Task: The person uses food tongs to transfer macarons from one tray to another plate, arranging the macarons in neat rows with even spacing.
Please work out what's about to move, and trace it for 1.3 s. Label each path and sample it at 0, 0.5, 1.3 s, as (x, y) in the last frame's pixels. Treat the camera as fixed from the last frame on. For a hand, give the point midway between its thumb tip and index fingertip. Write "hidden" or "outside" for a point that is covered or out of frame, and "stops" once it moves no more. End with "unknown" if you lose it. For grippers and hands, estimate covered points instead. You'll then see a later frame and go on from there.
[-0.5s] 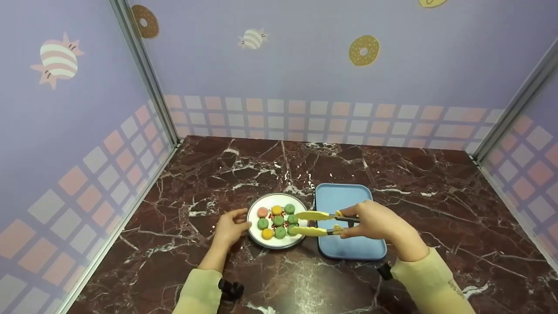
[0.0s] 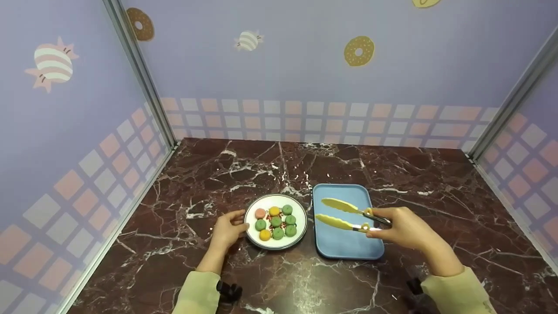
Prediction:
yellow food tongs: (356, 219) (391, 214) (421, 211)
right hand: (362, 220) (400, 215) (423, 216)

